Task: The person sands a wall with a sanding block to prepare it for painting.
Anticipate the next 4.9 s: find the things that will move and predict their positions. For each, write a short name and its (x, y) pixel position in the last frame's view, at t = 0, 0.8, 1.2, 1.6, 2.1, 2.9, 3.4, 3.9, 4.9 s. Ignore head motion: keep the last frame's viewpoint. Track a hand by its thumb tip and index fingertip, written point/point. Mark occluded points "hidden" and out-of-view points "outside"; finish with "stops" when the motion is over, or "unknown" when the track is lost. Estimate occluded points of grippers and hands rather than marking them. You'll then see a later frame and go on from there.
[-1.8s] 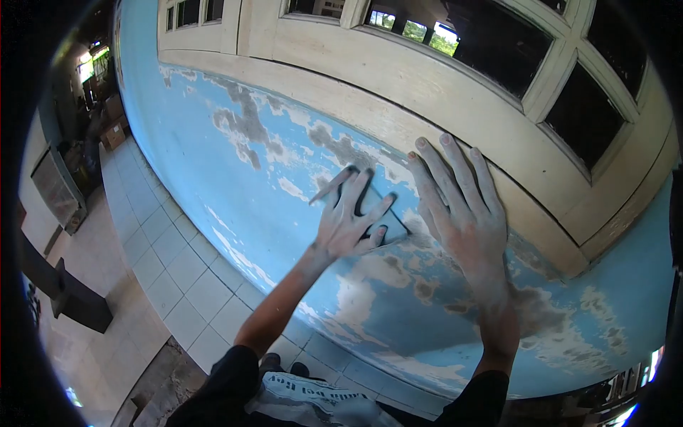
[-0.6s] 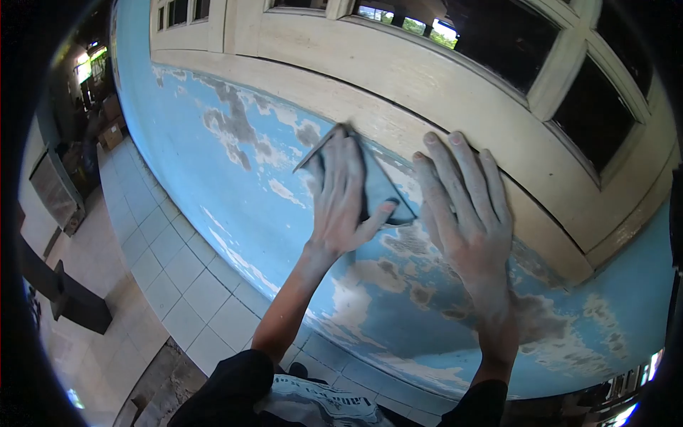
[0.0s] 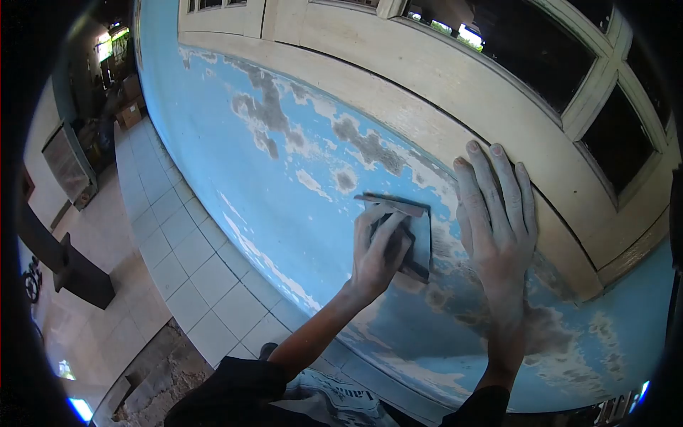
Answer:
flat gray sanding block: (395, 235) (353, 205) (370, 224) (366, 214) (366, 196) (364, 201) (342, 208) (339, 207) (349, 178)
left hand: (399, 235)/(403, 212) (383, 226)/(336, 175) (398, 237)/(368, 188) (387, 220)/(371, 182) (395, 183)/(393, 155) (395, 204)/(374, 165) (357, 201)/(337, 169) (353, 200)/(336, 173) (363, 164)/(321, 124)
right hand: (467, 194)/(463, 164) (460, 198)/(460, 167) (413, 237)/(406, 215) (412, 236)/(404, 208) (408, 244)/(410, 207) (406, 240)/(409, 208) (417, 232)/(417, 204) (419, 233)/(419, 203) (434, 220)/(431, 186)

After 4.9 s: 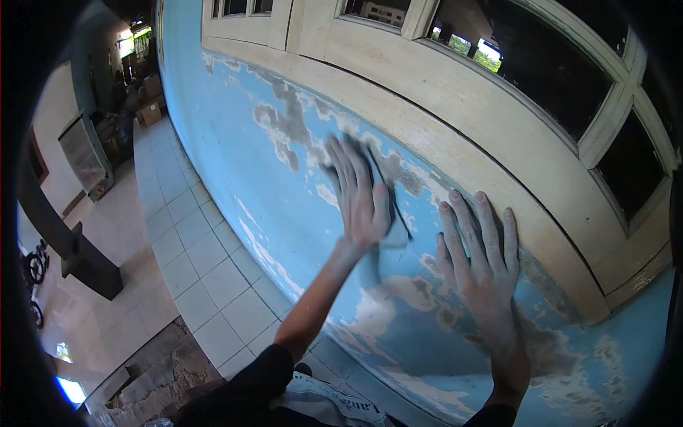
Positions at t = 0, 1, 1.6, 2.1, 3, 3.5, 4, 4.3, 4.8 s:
flat gray sanding block: (369, 196) (364, 231) (351, 193) (328, 164) (326, 163) (325, 146) (368, 191) (361, 180) (385, 225)
left hand: (383, 183)/(344, 141) (369, 206)/(364, 217) (353, 169)/(346, 169) (331, 154)/(307, 130) (348, 164)/(307, 133) (353, 148)/(310, 117) (400, 207)/(379, 156) (395, 192)/(368, 143) (418, 253)/(403, 203)
right hand: (449, 242)/(449, 209) (442, 246)/(441, 218) (441, 247)/(442, 219) (442, 248)/(443, 218) (441, 247)/(437, 217) (440, 244)/(434, 213) (440, 243)/(434, 212) (441, 245)/(436, 213) (470, 238)/(465, 209)

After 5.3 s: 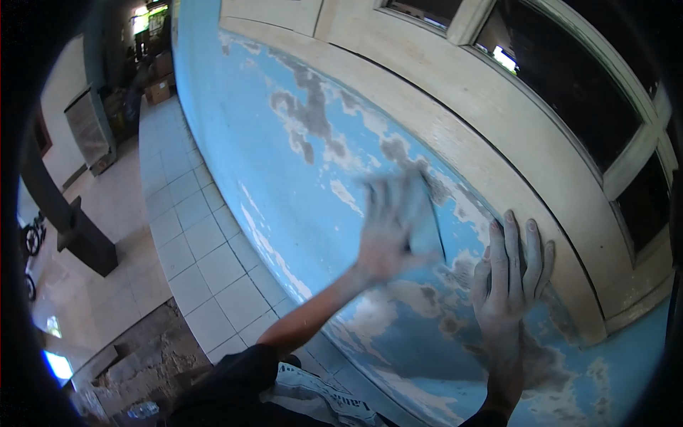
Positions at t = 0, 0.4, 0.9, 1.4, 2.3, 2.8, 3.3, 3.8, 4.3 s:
flat gray sanding block: (403, 221) (338, 171) (287, 115) (280, 68) (346, 142) (292, 126) (287, 124) (271, 82) (309, 116)
left hand: (440, 252)/(425, 189) (372, 182)/(334, 140) (312, 111)/(282, 91) (315, 78)/(287, 49) (368, 179)/(367, 124) (310, 145)/(299, 106) (304, 136)/(290, 105) (290, 82)/(273, 65) (320, 132)/(314, 87)
right hand: (497, 255)/(498, 225) (473, 246)/(482, 213) (485, 249)/(492, 223) (395, 168)/(393, 140) (406, 174)/(405, 141) (413, 175)/(407, 142) stops

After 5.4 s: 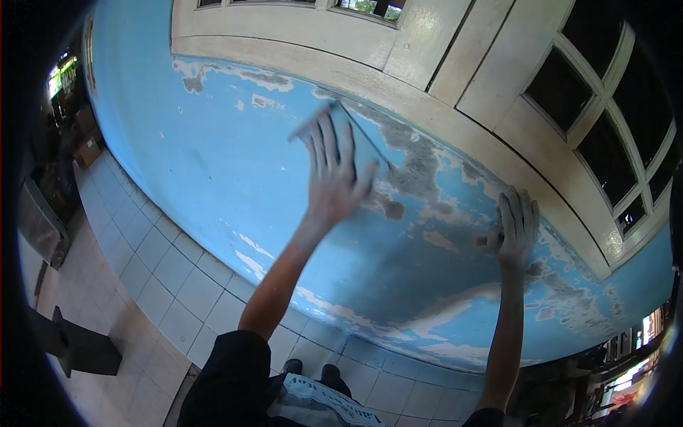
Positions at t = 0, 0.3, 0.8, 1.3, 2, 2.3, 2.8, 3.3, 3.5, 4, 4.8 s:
flat gray sanding block: (339, 149) (362, 166) (405, 163) (356, 164) (336, 159) (340, 160) (367, 169) (308, 154) (266, 121) (281, 153) (228, 108)
left hand: (374, 164)/(341, 122) (397, 183)/(369, 140) (438, 190)/(420, 141) (392, 179)/(362, 137) (373, 171)/(337, 132) (379, 175)/(345, 130) (397, 181)/(366, 131) (328, 181)/(324, 135) (302, 132)/(274, 96) (302, 174)/(292, 133) (252, 111)/(222, 90)
right hand: (504, 222)/(502, 197) (505, 222)/(502, 196) (506, 221)/(502, 196) (506, 224)/(502, 196) (451, 189)/(440, 158) (436, 178)/(424, 144) (432, 175)/(423, 141) (387, 156)/(376, 125) (388, 159)/(377, 130) (390, 155)/(377, 129) (398, 159)/(388, 132)

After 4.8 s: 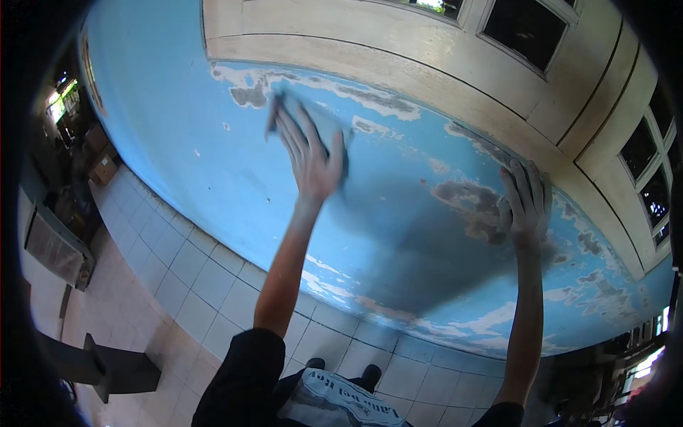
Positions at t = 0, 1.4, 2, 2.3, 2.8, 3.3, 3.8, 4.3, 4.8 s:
flat gray sanding block: (308, 128) (271, 119) (313, 159) (331, 174) (335, 144) (270, 91) (239, 95) (235, 125) (253, 152)
left hand: (341, 132)/(296, 106) (297, 122)/(254, 110) (345, 159)/(300, 136) (362, 173)/(322, 141) (374, 153)/(327, 119) (308, 93)/(261, 78) (269, 97)/(228, 82) (260, 126)/(229, 101) (276, 164)/(250, 135)
right hand: (509, 194)/(504, 169) (517, 199)/(510, 174) (518, 200)/(508, 173) (514, 198)/(507, 172) (513, 197)/(505, 172) (512, 195)/(506, 170) (449, 176)/(441, 148) (339, 137)/(324, 116) (342, 137)/(326, 114)

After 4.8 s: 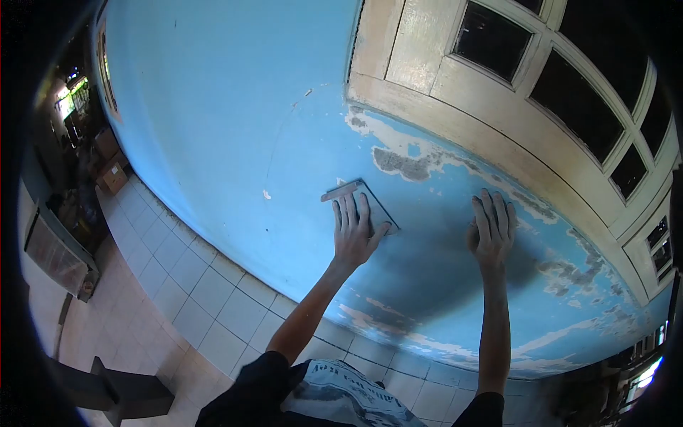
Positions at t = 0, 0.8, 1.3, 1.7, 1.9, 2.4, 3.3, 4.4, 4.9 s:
flat gray sanding block: (361, 211) (340, 166) (348, 131) (364, 180) (360, 183) (385, 198) (404, 164) (380, 168) (373, 184)
left hand: (387, 227)/(359, 192) (372, 178)/(337, 143) (383, 156)/(351, 112) (392, 201)/(370, 158) (388, 201)/(365, 161) (405, 220)/(399, 181) (312, 121)/(311, 93) (325, 121)/(324, 90) (324, 121)/(324, 90)
right hand: (482, 220)/(475, 198) (460, 215)/(451, 192) (458, 215)/(449, 193) (456, 214)/(447, 191) (454, 217)/(445, 197) (454, 216)/(445, 195) (385, 180)/(391, 153) (353, 177)/(363, 152) (347, 190)/(355, 169)

